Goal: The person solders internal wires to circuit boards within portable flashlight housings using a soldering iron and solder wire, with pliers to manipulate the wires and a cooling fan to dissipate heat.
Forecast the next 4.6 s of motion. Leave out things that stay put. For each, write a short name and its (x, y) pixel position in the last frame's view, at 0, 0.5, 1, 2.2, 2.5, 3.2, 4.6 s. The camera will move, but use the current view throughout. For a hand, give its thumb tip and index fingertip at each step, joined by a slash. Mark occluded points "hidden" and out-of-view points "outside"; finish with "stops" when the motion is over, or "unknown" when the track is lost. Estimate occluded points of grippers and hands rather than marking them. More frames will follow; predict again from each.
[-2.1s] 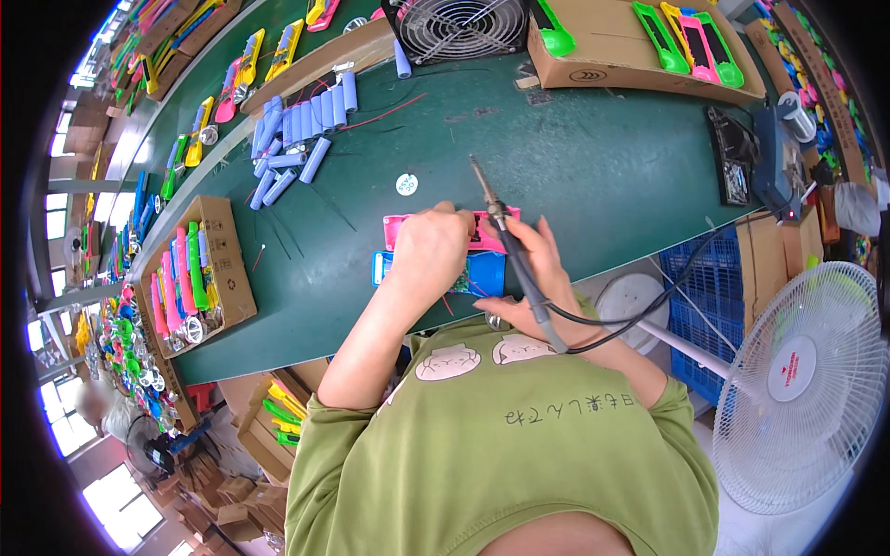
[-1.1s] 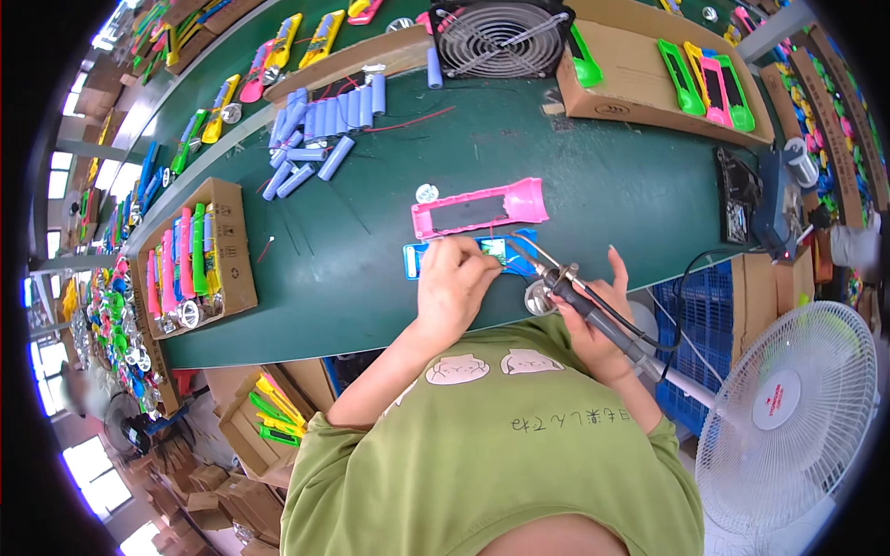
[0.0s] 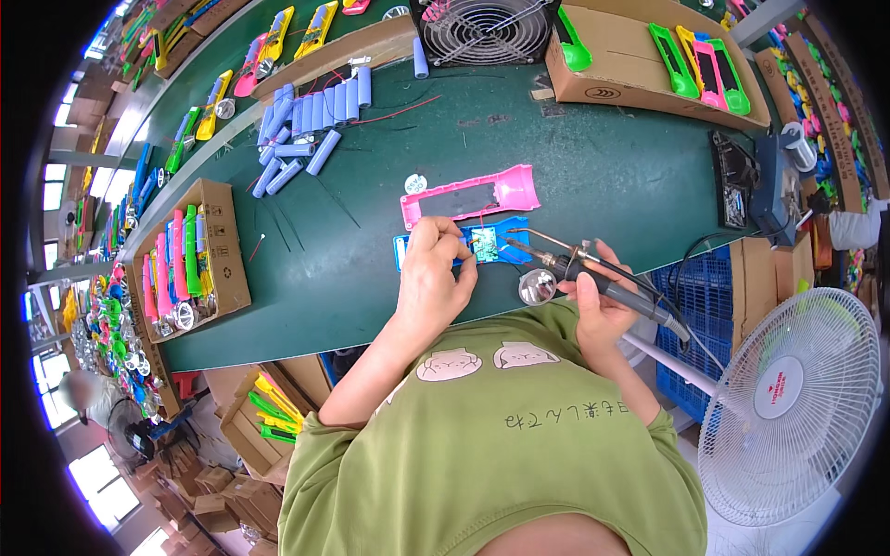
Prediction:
soldering iron: (595, 282) (592, 287) (581, 290) (581, 296) (578, 294) (621, 283) (749, 91)
blue flashlight housing with circuit board: (463, 245) (464, 243) (463, 244) (461, 244) (461, 243) (461, 245) outside
pink flashlight cover: (469, 199) (469, 199) (469, 199) (469, 199) (469, 199) (469, 199) outside
left hand: (466, 259)/(463, 256) (465, 261)/(464, 252) (401, 285)/(402, 266) (469, 275)/(477, 256) (469, 276)/(478, 255) (468, 273)/(478, 258) outside
right hand: (575, 281)/(583, 262) (572, 285)/(581, 267) (564, 291)/(574, 271) (558, 292)/(568, 278) (554, 292)/(564, 276) (606, 278)/(615, 259) (721, 100)/(738, 60)

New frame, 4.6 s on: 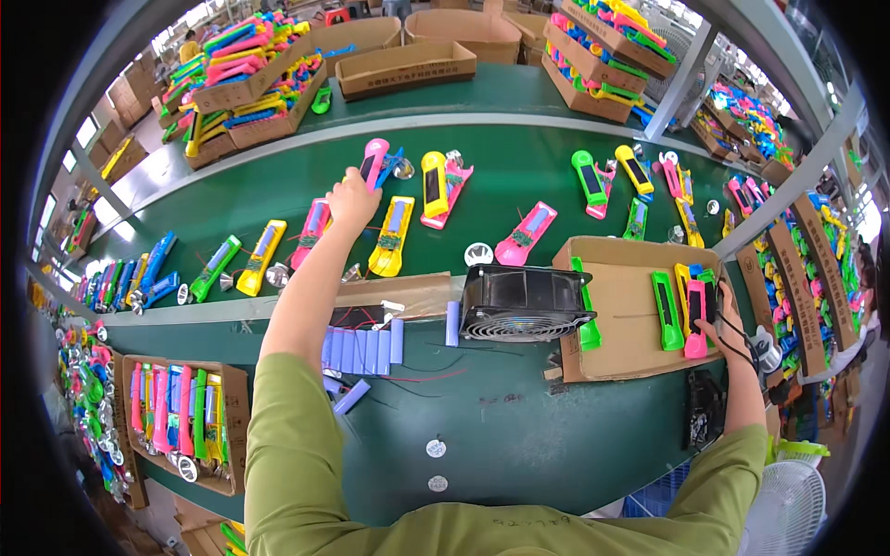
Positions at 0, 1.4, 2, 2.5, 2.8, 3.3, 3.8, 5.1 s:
soldering iron: (729, 313) (579, 443) (566, 494) (523, 507) (529, 507) (523, 486) (550, 501) (548, 510)
blue flashlight housing with circuit board: (389, 164) (400, 214) (400, 214) (400, 214) hidden hidden hidden hidden
pink flashlight cover: (371, 164) (388, 201) (388, 201) hidden hidden hidden hidden hidden
pink flashlight cover: (695, 317) (543, 474) (541, 462) (482, 494) (483, 493) (465, 482) (471, 483) (459, 480)
yellow flashlight housing with circuit board: hidden (441, 516) (444, 519) (454, 529) stops
green flashlight cover: (711, 306) (554, 430) (564, 418) stops
left hand: (377, 189)/(354, 178) (408, 478)/(398, 470) (482, 511)/(494, 508) (438, 491)/(445, 487) (433, 483)/(432, 482) (434, 480)/(435, 479) (433, 478)/(435, 478) (468, 487)/(469, 484)
right hand: (702, 326)/(724, 283) (567, 468)/(581, 425) (559, 491)/(569, 489) (520, 510)/(520, 496) (516, 513)/(521, 503) (510, 487)/(509, 480) (533, 504)/(536, 491) (531, 514)/(541, 501)

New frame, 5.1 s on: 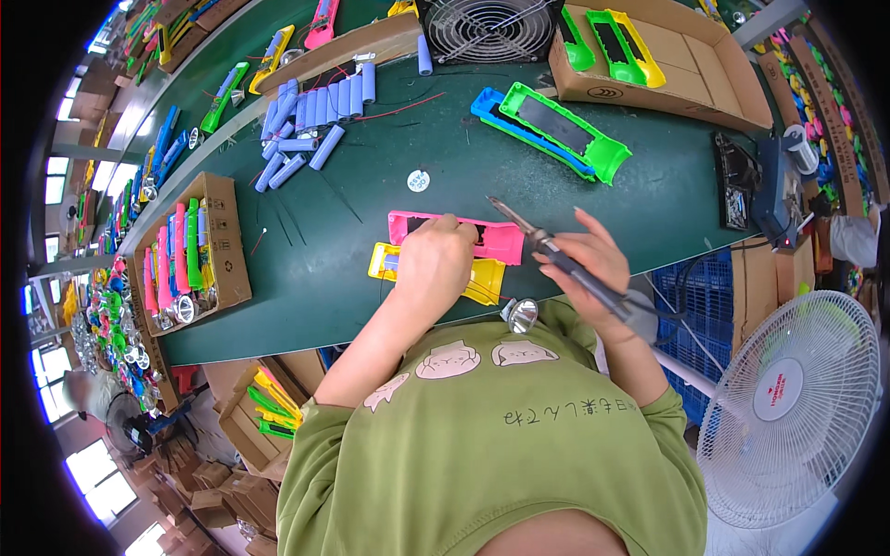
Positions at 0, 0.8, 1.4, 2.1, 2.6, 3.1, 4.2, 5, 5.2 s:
soldering iron: (563, 261) (576, 248) (511, 264) (577, 293) (575, 280) (575, 276) (577, 286) stops
pink flashlight cover: (456, 236) (458, 235) (457, 228) (467, 204) stops
yellow flashlight housing with circuit board: (437, 274) (437, 274) (438, 267) (453, 248) stops
left hand: (466, 243)/(468, 239) (462, 239)/(464, 236) (455, 245)/(463, 234) (469, 261)/(467, 256) (460, 265)/(457, 260) (460, 260)/(456, 257) (415, 277)/(418, 260) (451, 282)/(470, 267) (452, 282)/(470, 268)
right hand: (543, 270)/(552, 243) (555, 250)/(560, 234) (489, 296)/(504, 229) (543, 287)/(552, 268) (553, 278)/(560, 261) (555, 276)/(561, 259) (558, 289)/(570, 266) (552, 291)/(562, 272) (552, 289)/(560, 269)

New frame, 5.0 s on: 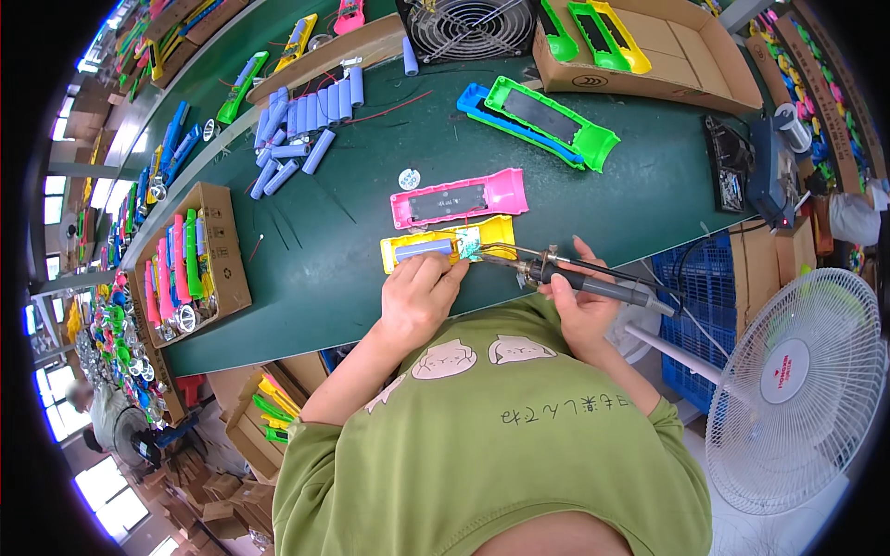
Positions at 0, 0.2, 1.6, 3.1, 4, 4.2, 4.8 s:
soldering iron: (573, 279) (570, 278) (628, 163) (600, 161) (557, 250) (547, 247) (540, 230)
pink flashlight cover: (458, 200) (458, 200) (410, 189) outside (290, 10) stops
yellow flashlight housing with circuit board: (449, 246) (449, 246) (421, 219) outside (297, 10) stops
yellow flashlight housing with circuit board: (295, 44) (295, 44) (295, 44) hidden (436, 276) (438, 282) (438, 282)
green flashlight cover: (551, 121) (551, 121) (551, 121) (555, 119) (492, 208) (481, 209) (469, 240)
left hand: (447, 278)/(464, 262) (447, 279)/(464, 263) (394, 237)/(356, 220) (300, 35)/outside (485, 256)/(478, 244) (440, 240)/(437, 227) (417, 242)/(420, 240)
right hand: (548, 282)/(557, 262) (547, 280)/(554, 260) (611, 166)/(616, 150) (592, 155)/(594, 125) (542, 250)/(541, 225) (536, 246)/(530, 222) (522, 236)/(526, 222)

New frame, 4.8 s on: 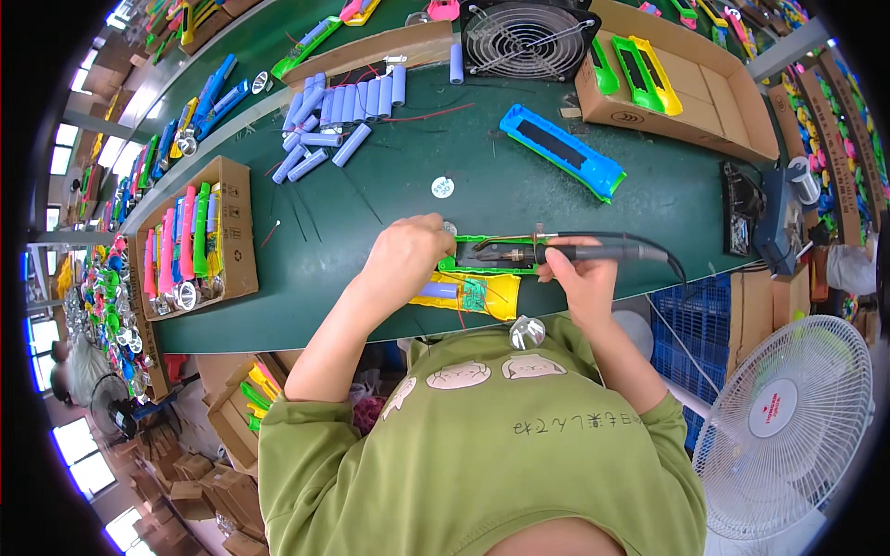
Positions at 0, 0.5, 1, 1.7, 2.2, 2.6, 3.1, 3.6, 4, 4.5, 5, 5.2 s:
soldering iron: (563, 253) (549, 246) (559, 248) (555, 253) (550, 252) (546, 254) (585, 264) (581, 267) (586, 273) (552, 252) stops
right hand: (546, 257)/(550, 244) (536, 245)/(535, 240) (550, 247)/(551, 239) (546, 253)/(548, 243) (536, 253)/(539, 244) (530, 254)/(531, 245) (566, 266)/(572, 249) (553, 283)/(573, 248) (558, 283)/(578, 253) (536, 253)/(536, 245) stops

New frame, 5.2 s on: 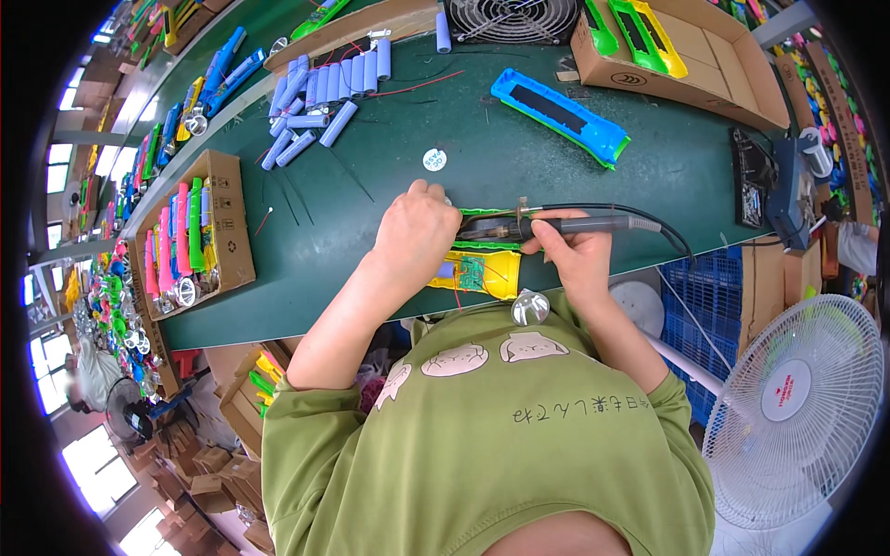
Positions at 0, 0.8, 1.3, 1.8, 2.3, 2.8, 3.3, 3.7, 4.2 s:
soldering iron: (552, 225) (590, 238) (578, 234) (583, 238) (582, 235) (598, 262) (557, 226) (547, 228) (607, 228)
right hand: (534, 228)/(534, 220) (554, 258)/(572, 217) (551, 257)/(567, 214) (550, 257)/(567, 214) (551, 257)/(568, 214) (564, 260)/(577, 236) (538, 227)/(539, 217) (526, 230)/(529, 221) (601, 227)/(603, 214)

